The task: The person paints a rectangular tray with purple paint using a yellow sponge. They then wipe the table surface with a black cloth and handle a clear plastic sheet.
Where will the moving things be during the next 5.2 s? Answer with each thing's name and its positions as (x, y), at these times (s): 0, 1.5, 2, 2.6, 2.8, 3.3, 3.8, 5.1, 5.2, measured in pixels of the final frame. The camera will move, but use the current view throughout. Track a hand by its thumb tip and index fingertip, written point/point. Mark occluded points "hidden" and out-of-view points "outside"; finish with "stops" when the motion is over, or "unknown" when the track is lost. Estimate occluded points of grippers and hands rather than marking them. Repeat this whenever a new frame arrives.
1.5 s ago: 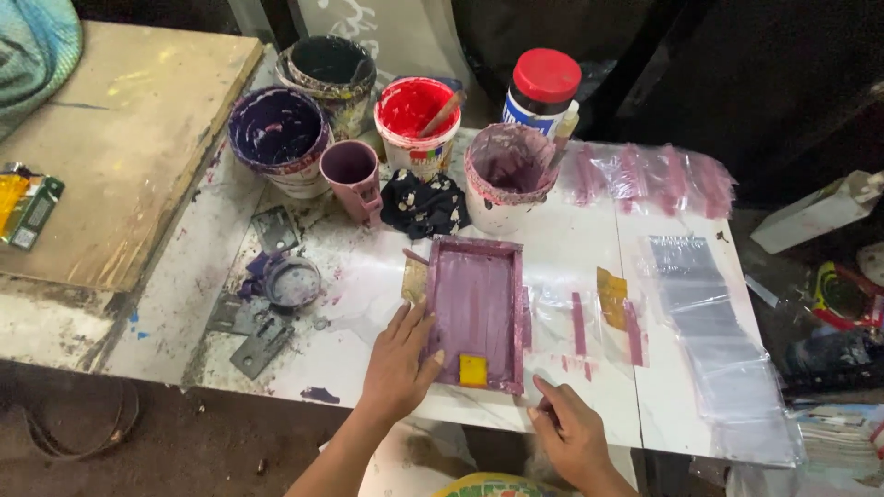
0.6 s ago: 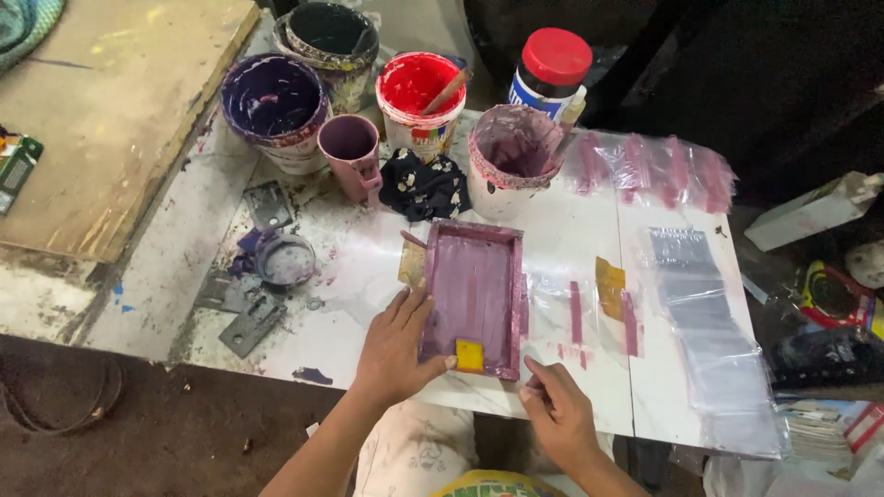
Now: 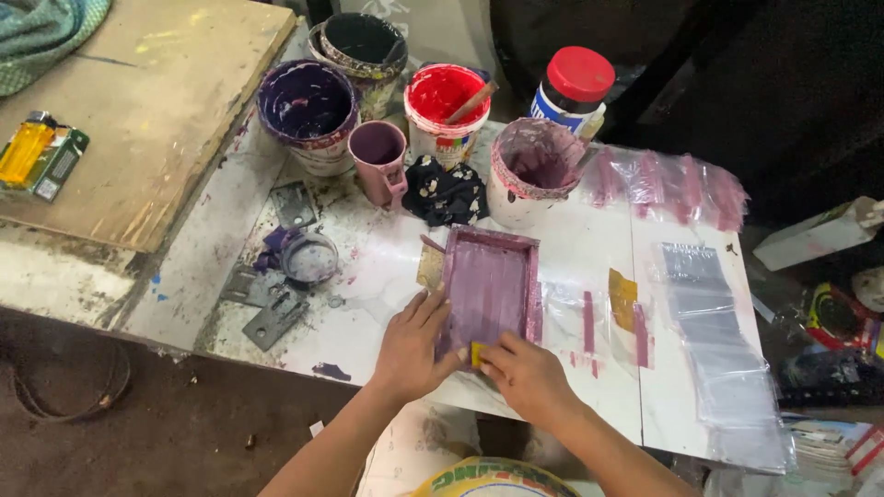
yellow sponge squeegee: (478, 355) (482, 347) (510, 287) hidden hidden hidden (497, 250) hidden hidden
left hand: (466, 350)/(450, 304) (473, 367)/(452, 305) stops
right hand: (486, 365)/(478, 352) (487, 351)/(497, 355) (517, 294)/(513, 290) (497, 259)/(496, 260) (498, 259)/(499, 259) (512, 246)/(505, 247) (508, 249)/(502, 249) (497, 310)/(499, 310) (511, 274)/(512, 268)

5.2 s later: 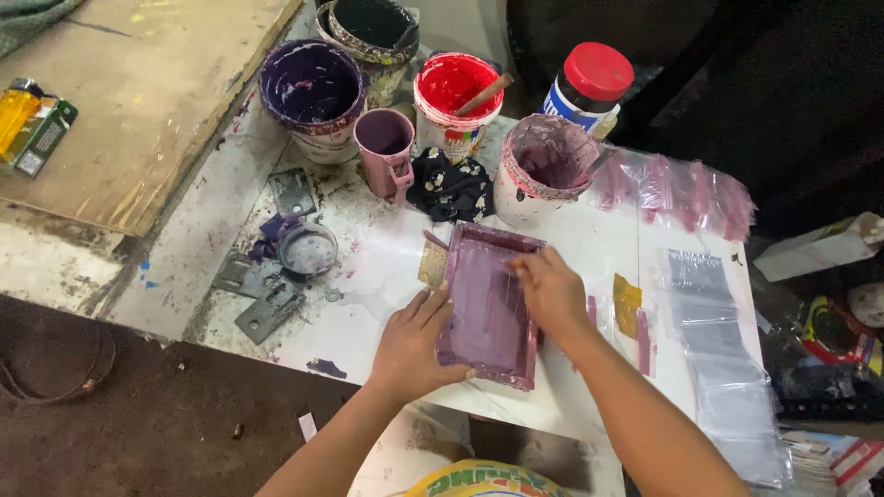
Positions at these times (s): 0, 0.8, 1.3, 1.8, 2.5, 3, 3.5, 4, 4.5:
yellow sponge squeegee: hidden hidden (479, 318) (508, 260) (494, 289) (484, 310) (486, 299) (488, 288) (490, 278)
right hand: (515, 276)/(515, 270) (508, 281)/(500, 272) (495, 329)/(484, 322) (519, 265)/(516, 261) (501, 300)/(494, 295) (488, 318)/(493, 323) (522, 266)/(519, 269) (488, 351)/(486, 343) (495, 283)/(493, 283)

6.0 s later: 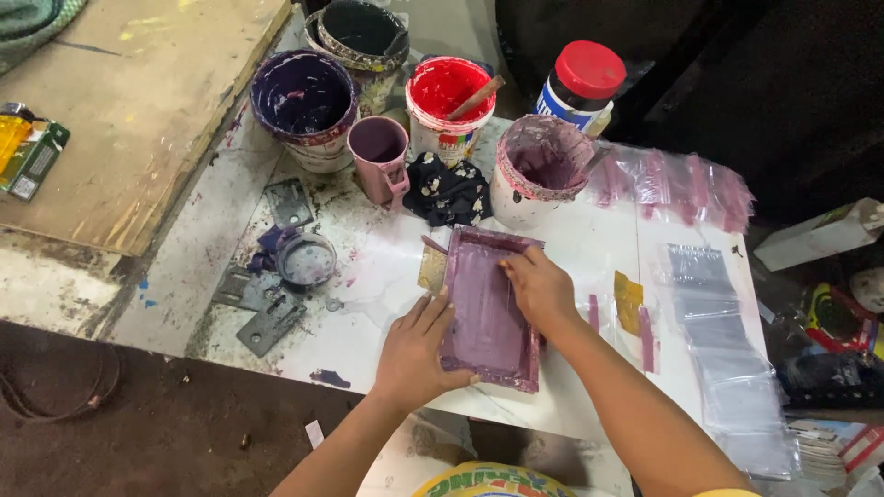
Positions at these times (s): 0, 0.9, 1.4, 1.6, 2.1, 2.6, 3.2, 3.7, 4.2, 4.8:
yellow sponge squeegee: hidden hidden (486, 358) (494, 338) (512, 293) (500, 309) (489, 314) (486, 334) (482, 354) (502, 312)
right hand: (510, 267)/(505, 266) (491, 268)/(488, 267) (496, 361)/(490, 361) (510, 307)/(507, 303) (517, 301)/(518, 298) (509, 309)/(504, 302) (492, 320)/(492, 318) (506, 259)/(505, 256) (493, 362)/(481, 349) (509, 324)/(507, 320)

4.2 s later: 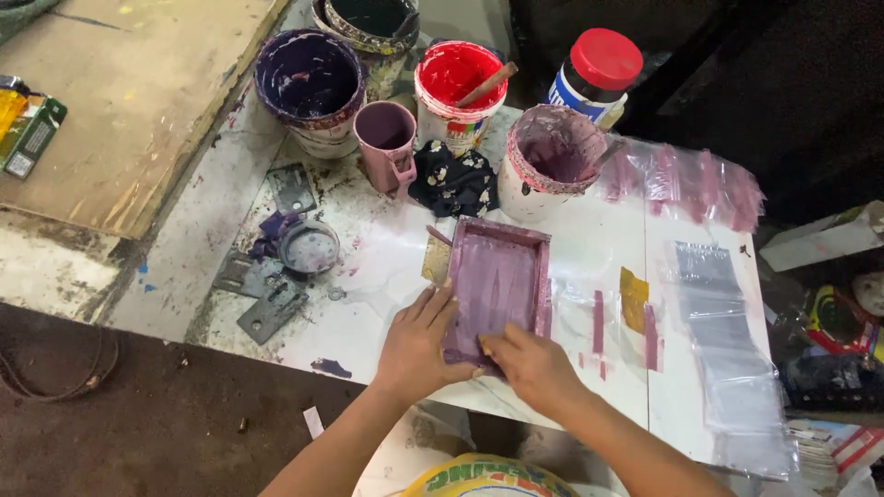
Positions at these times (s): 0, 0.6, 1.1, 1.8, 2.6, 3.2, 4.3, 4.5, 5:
yellow sponge squeegee: (485, 347) (506, 305) hidden hidden (487, 344) (501, 305) hidden hidden (509, 339)
right hand: (496, 355)/(484, 341) (513, 317)/(511, 313) (506, 248)/(507, 245) (493, 347)/(487, 339) (493, 358)/(483, 348) (509, 316)/(508, 319) (518, 294)/(513, 277) (530, 255)/(524, 253) (514, 352)/(509, 347)

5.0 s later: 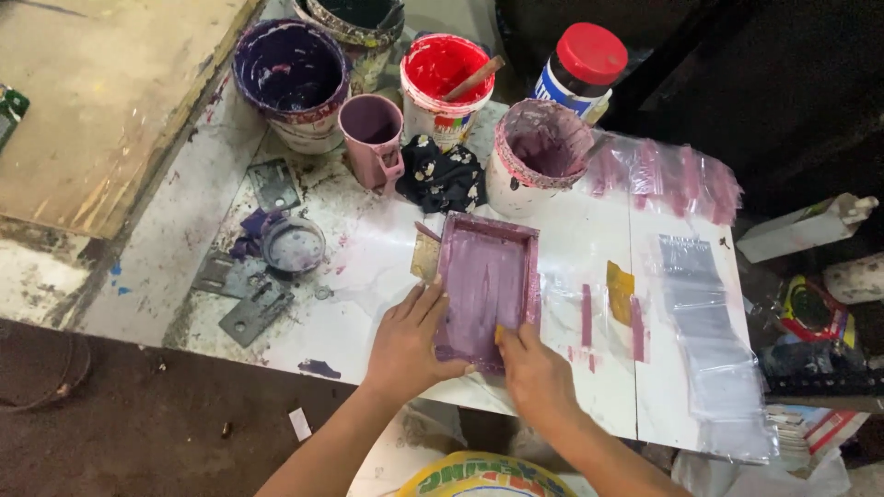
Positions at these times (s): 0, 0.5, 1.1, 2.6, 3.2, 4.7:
yellow sponge squeegee: (500, 335) hidden hidden (473, 333) hidden hidden
right hand: (506, 348)/(499, 343) (510, 251)/(510, 246) (492, 312)/(489, 306) (480, 347)/(471, 337) (506, 253)/(500, 250) (503, 237)/(503, 237)

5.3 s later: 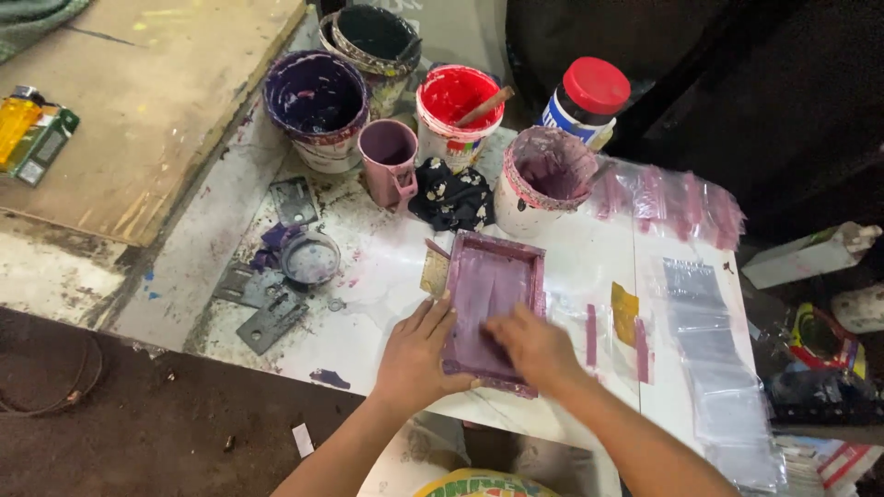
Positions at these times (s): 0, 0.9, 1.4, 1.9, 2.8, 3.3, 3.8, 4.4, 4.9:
yellow sponge squeegee: hidden (479, 362) hidden hidden (488, 324) (481, 359) stops
left hand: (477, 382)/(456, 313) (475, 382)/(455, 314) (474, 382)/(456, 315) (478, 381)/(455, 315) (476, 381)/(454, 314) (458, 362)/(456, 314) (452, 354)/(449, 309) (452, 310)/(429, 303) (447, 306)/(435, 313)
right hand: (494, 333)/(486, 324) (480, 368)/(476, 356) (513, 277)/(507, 271) (501, 310)/(500, 307) (493, 334)/(488, 330) (486, 371)/(480, 357) (609, 395)/(608, 377) (649, 383)/(656, 364) (646, 387)/(649, 371)

